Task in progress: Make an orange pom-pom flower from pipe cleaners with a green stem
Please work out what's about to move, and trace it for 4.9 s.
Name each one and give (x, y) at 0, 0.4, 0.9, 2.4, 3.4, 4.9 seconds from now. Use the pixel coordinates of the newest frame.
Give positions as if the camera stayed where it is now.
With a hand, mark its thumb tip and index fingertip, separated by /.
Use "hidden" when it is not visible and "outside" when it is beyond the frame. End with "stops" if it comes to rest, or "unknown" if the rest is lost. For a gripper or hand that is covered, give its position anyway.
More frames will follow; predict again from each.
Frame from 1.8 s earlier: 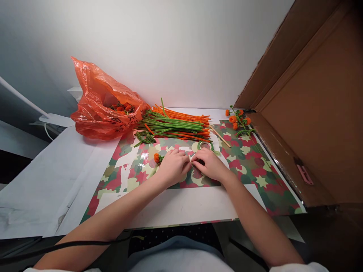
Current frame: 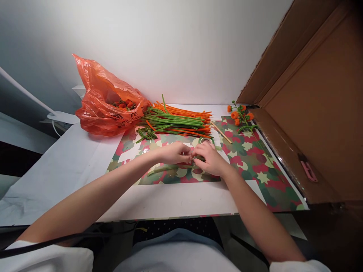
strip of green floral tape: (166, 168) hidden hidden (186, 151) (176, 191) (180, 180)
left hand: (191, 159)/(186, 163) (193, 178)/(191, 172) (190, 166)/(185, 171) (183, 143)/(184, 157) (176, 142)/(178, 168) (173, 152)/(168, 154)
right hand: (195, 159)/(193, 162) (197, 166)/(199, 168) (192, 165)/(196, 172) (189, 154)/(188, 152) (189, 158)/(189, 166) (186, 156)/(185, 155)

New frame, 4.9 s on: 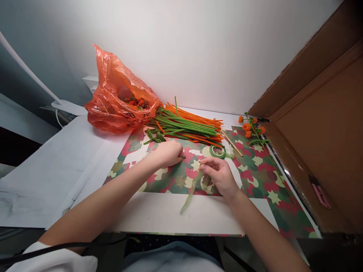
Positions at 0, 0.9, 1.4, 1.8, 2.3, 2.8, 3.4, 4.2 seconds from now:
orange pom-pom flower with green stem: hidden (196, 156) (197, 163) (200, 162) (200, 163) (197, 157) (202, 189) (193, 198)
strip of green floral tape: (191, 192) (187, 195) (189, 181) (196, 181) (197, 181) (182, 186) (193, 174) (194, 175)
left hand: (182, 158)/(177, 160) (194, 166)/(193, 160) (192, 171)/(191, 170) (199, 167)/(194, 173) (196, 167)/(195, 175) (191, 160)/(188, 168) (188, 189)/(192, 191) (183, 190)/(178, 198)
right hand: (200, 166)/(197, 164) (194, 167)/(198, 165) (194, 168)/(205, 161) (195, 169)/(207, 161) (194, 171)/(203, 162) (198, 163)/(195, 187) (189, 174)/(195, 181) (184, 185)/(185, 191)

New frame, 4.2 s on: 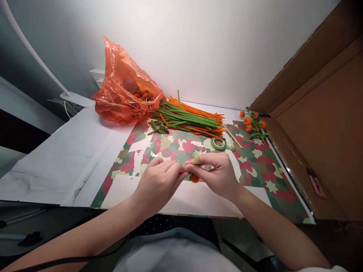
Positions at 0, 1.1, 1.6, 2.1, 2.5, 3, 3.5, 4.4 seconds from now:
orange pom-pom flower with green stem: (195, 178) (203, 172) (198, 156) (203, 149) (199, 146) (196, 146) (195, 147) (186, 154)
strip of green floral tape: (196, 159) (201, 194) (202, 182) (201, 173) (202, 174) (195, 173) hidden hidden
left hand: (185, 171)/(181, 179) (199, 169)/(191, 185) (192, 155)/(186, 168) (192, 149)/(191, 156) (193, 148)/(190, 159) (190, 148)/(190, 158) (191, 151)/(192, 157) (192, 158)/(186, 155)
right hand: (187, 166)/(188, 172) (205, 196)/(197, 203) (205, 194)/(197, 195) (198, 154)/(196, 141) (191, 153)/(194, 148) (191, 149)/(193, 153) (191, 149)/(191, 150) (193, 156)/(191, 158)

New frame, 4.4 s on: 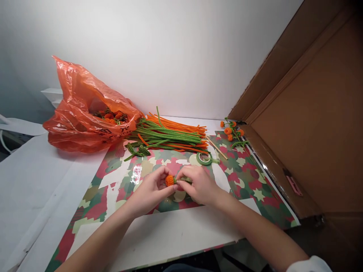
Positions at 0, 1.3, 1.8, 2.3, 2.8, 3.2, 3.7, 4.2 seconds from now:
orange pom-pom flower with green stem: (171, 181) (170, 198) (171, 184) (173, 182) (174, 184) (175, 191) (176, 184) (177, 188)
left hand: (179, 185)/(172, 182) (177, 193)/(174, 194) (177, 187)/(175, 188) (178, 185)/(178, 182) (179, 181)/(177, 182) (180, 188)/(177, 196) (174, 185)/(180, 183) (179, 180)/(181, 184)
right hand: (179, 181)/(178, 184) (181, 190)/(177, 196) (177, 186)/(178, 190) (179, 178)/(181, 181) (180, 183)/(180, 185) (181, 187)/(178, 191) (181, 183)/(184, 184) (184, 183)/(186, 187)

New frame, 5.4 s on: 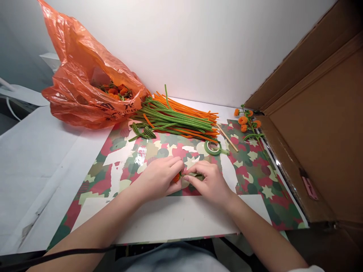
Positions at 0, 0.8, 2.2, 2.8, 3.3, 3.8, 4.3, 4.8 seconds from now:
orange pom-pom flower with green stem: (178, 178) (175, 176) (171, 193) (169, 193) (168, 188) (168, 205) (177, 187) (166, 210)
left hand: (179, 176)/(178, 178) (180, 178)/(178, 184) (177, 188)/(172, 196) (175, 190)/(173, 196) (176, 188)/(172, 196) (176, 195)/(172, 207) (170, 186)/(171, 195) (177, 200)/(175, 214)
right hand: (186, 175)/(185, 179) (188, 175)/(188, 182) (183, 184)/(181, 191) (176, 196)/(181, 200) (180, 188)/(179, 191) (178, 196)/(179, 199) (176, 190)/(180, 194) (174, 200)/(176, 203)

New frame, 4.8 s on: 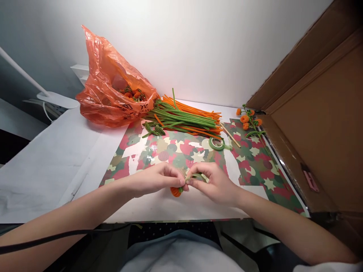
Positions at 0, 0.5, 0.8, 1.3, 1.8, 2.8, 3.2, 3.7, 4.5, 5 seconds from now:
orange pom-pom flower with green stem: (178, 190) (174, 181) (174, 179) (172, 189) (171, 196) (169, 189) (171, 180) (193, 173) (193, 171) (175, 189)
strip of green floral tape: (188, 180) (195, 186) (192, 171) (193, 181) (192, 181) (187, 188) (193, 192) (187, 194) (190, 190) (188, 195)
left hand: (187, 182)/(186, 194) (182, 175)/(179, 185) (185, 177)/(184, 184) (182, 193)/(178, 201) (186, 202)/(179, 208) (187, 193)/(177, 198) (185, 180)/(179, 188) (177, 174)/(179, 181) (179, 172)/(181, 178) (184, 181)/(182, 191)
right hand: (185, 181)/(186, 185) (185, 172)/(187, 175) (186, 174)/(189, 179) (198, 169)/(206, 173) (197, 162)/(194, 162) (190, 189)/(195, 197) (188, 186)/(194, 194) (185, 177)/(192, 187) (183, 174)/(194, 184) (183, 184)/(187, 192)

